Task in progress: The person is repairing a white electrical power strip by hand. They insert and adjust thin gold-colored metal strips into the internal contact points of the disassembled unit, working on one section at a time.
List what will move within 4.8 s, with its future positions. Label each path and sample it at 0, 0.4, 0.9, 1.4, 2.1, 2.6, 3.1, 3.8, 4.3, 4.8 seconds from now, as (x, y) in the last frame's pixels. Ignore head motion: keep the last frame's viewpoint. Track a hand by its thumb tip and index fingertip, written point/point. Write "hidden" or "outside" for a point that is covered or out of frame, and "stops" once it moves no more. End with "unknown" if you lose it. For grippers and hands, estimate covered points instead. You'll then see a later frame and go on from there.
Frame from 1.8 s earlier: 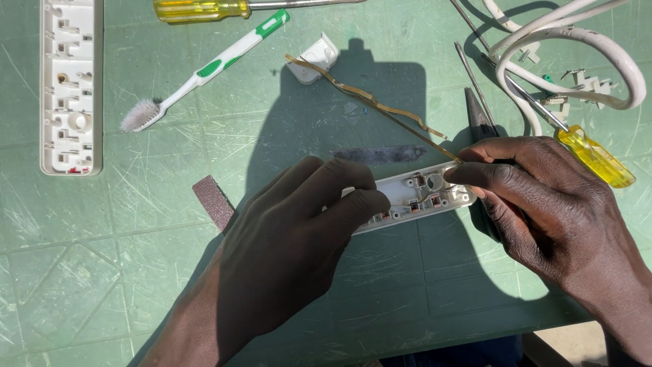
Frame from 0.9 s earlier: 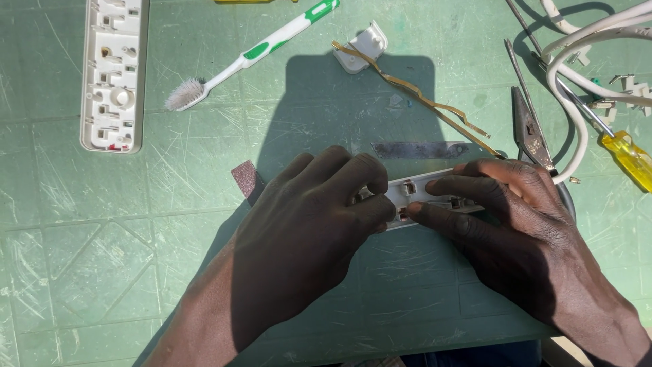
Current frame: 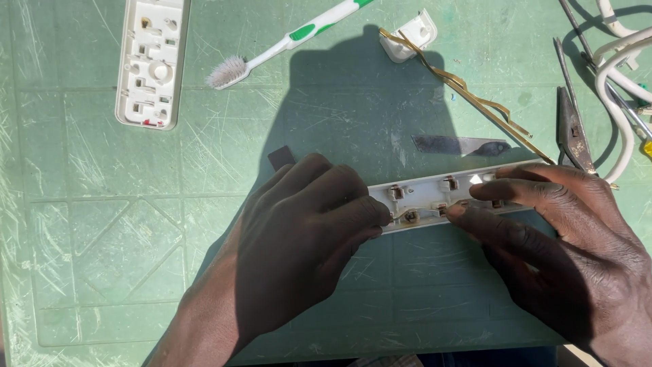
white power strip base with contacts: (428, 199) (419, 202) (424, 204) (427, 207) (427, 215) (426, 218) (435, 217) stops
left hand: (377, 226)/(379, 221) (371, 220)/(390, 217) (372, 218)/(383, 222) (369, 217)/(372, 226) (339, 233)/(325, 244) (349, 249)/(346, 240) (334, 262)/(348, 240) (297, 239)/(339, 247) (308, 242)/(323, 252) (317, 240)/(336, 251)
right hand: (478, 238)/(454, 203) (462, 227)/(421, 210) (431, 238)/(411, 205) (418, 226)/(448, 216) (396, 227)/(385, 221) (389, 225)/(385, 223) (408, 226)/(376, 221) (425, 212)/(375, 220) (421, 213)/(373, 227) (410, 219)/(380, 224)

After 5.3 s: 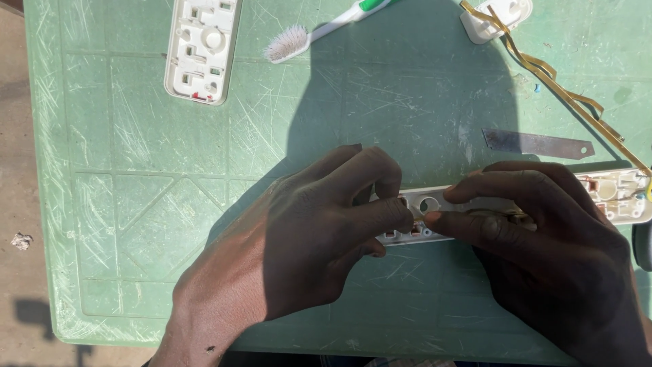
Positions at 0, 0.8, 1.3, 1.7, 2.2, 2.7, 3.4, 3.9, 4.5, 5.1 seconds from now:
white power strip base with contacts: (506, 207) (498, 210) (504, 210) (508, 208) (517, 212) (518, 209) (511, 209) (513, 209) (523, 212) (513, 205)
thin bent gold metal strip: (499, 212) (493, 221) (447, 225) (451, 221) (501, 220) (513, 218) (516, 216) (521, 216) (506, 217) (491, 209)
left hand: (373, 231)/(421, 218) (411, 236)/(418, 217) (414, 231)/(416, 233) (391, 224)/(417, 217) (383, 213)/(393, 233) (373, 214)/(395, 229) (358, 228)/(391, 218) (330, 246)/(389, 226) (333, 246)/(395, 223) (308, 247)/(443, 215)
right hand: (472, 213)/(432, 218) (481, 211)/(467, 212) (490, 230)/(460, 218) (494, 223)/(464, 215) (470, 229)/(441, 231) (481, 231)/(444, 228) (487, 221)/(445, 224) (492, 221)/(450, 223) (457, 218)/(462, 208) (508, 217)/(482, 194)

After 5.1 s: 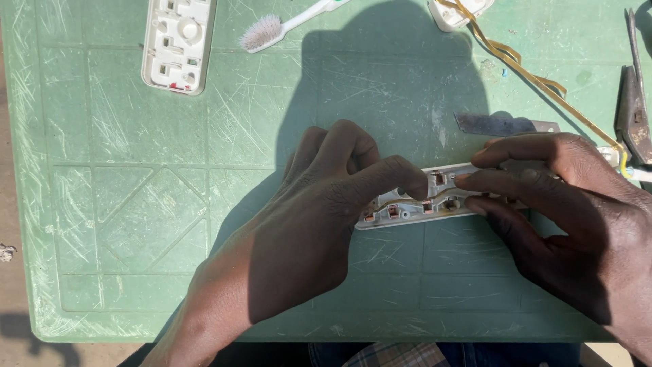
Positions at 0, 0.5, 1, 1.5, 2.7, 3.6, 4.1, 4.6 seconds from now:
white power strip base with contacts: (483, 189) (479, 190) (479, 193) (479, 194) (475, 195) (466, 195) (468, 197) (471, 199)
thin bent gold metal strip: (464, 194) (453, 197) (441, 203) (496, 189) (470, 202) (439, 203) (467, 202) (475, 204)
left hand: (295, 236)/(419, 200) (304, 243)/(427, 206) (296, 246)/(426, 213) (311, 241)/(425, 224) (407, 253)/(410, 208) (368, 213)/(397, 210) (453, 242)/(428, 209) (455, 212)/(457, 210)
right hand: (481, 201)/(457, 181) (483, 196)/(470, 190) (500, 209)/(454, 197) (522, 218)/(449, 191) (435, 227)/(430, 212) (452, 231)/(450, 205) (508, 194)/(501, 178) (514, 193)/(504, 189)

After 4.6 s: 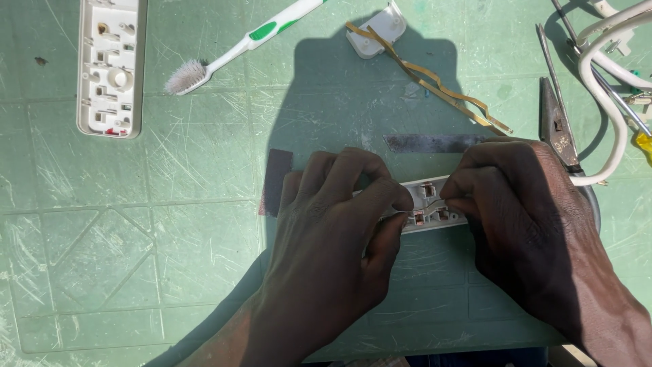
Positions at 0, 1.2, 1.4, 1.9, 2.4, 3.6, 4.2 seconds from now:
white power strip base with contacts: (420, 204) (428, 200) (430, 200) (426, 202) (408, 208) (402, 210) (402, 211)
thin bent gold metal strip: (424, 208) (430, 208) (432, 207) (428, 208) (450, 205) (436, 210) (436, 214)
left hand: (401, 218)/(403, 216) (400, 219)/(404, 203) (404, 220)/(408, 204) (421, 241)/(393, 215) (413, 228)/(437, 203) (421, 233)/(429, 197) (407, 222)/(427, 206)
right hand: (463, 195)/(452, 191) (493, 195)/(450, 198) (507, 202)/(454, 198) (507, 206)/(479, 194) (502, 207)/(477, 197) (510, 237)/(483, 205) (488, 222)/(447, 206)

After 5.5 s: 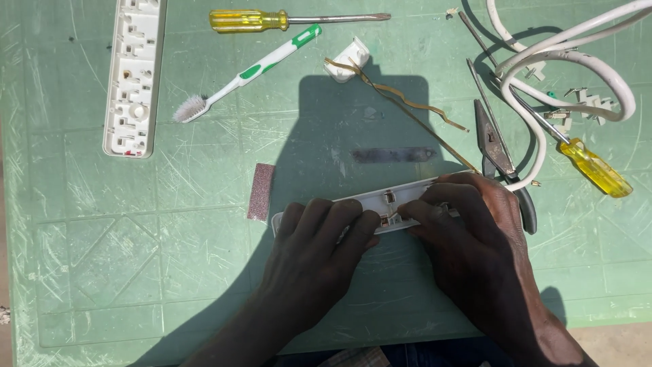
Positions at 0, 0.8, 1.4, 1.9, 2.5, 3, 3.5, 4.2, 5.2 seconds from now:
white power strip base with contacts: (377, 212) (367, 211) (361, 206) (371, 205) (367, 200) (356, 198) (351, 207) (352, 207) (357, 210)
thin bent gold metal strip: (387, 216) (397, 216) (305, 223) (311, 223) (392, 199) (377, 197) (375, 205) (373, 204) (386, 198)
left hand: (376, 234)/(370, 221) (430, 218)/(431, 201) (393, 217)/(432, 197) (432, 213)/(434, 198) (435, 207)/(425, 193) (423, 195)/(407, 182) (411, 201)/(398, 190) stops
right hand: (422, 220)/(409, 210) (477, 219)/(469, 184) (470, 206)/(449, 179) (507, 218)/(516, 165) (461, 205)/(461, 176) (453, 206)/(446, 182) (448, 206)/(442, 190) (446, 202)/(443, 190) (446, 198)/(444, 196)

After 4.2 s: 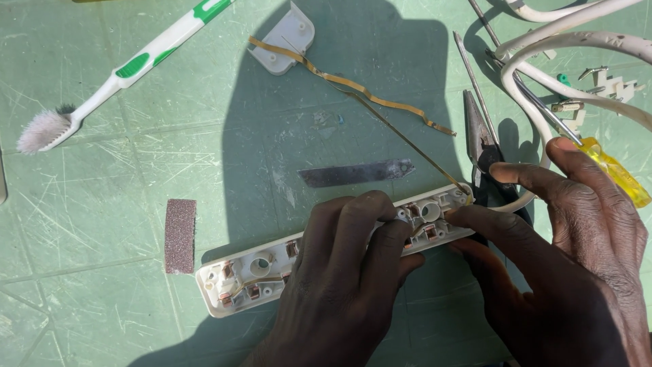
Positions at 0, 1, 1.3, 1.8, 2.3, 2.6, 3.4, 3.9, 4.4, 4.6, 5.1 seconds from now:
white power strip base with contacts: (338, 251) (346, 250) (348, 247) (350, 245) (340, 272) (340, 272) (340, 272) (350, 260) (358, 232) (355, 242) (361, 240)
thin bent gold metal strip: (367, 245) (384, 230) (415, 230) (343, 289) stops
wavy gold metal strip: (354, 86) (354, 86) (354, 86) (354, 86) (354, 86) (363, 130) (447, 101) (442, 232) (386, 237) (347, 262) (347, 276)
left hand: (422, 249)/(404, 228) (425, 246)/(405, 226) (435, 246)/(409, 228) (413, 282)/(432, 220) (223, 281)/(206, 232) (219, 270)/(199, 240) (230, 300)/(216, 281) (201, 349)/(173, 298) (256, 325)/(240, 314) (255, 320)/(257, 307) (261, 309)/(266, 312)
right hand: (463, 230)/(459, 215) (462, 221)/(459, 220) (467, 228)/(460, 213) (484, 236)/(485, 200) (511, 271)/(507, 244) (489, 171)/(478, 161) (530, 184)/(523, 176) (505, 262)/(496, 240) (451, 253)/(432, 226) (434, 257)/(418, 234) (436, 272)/(412, 250)

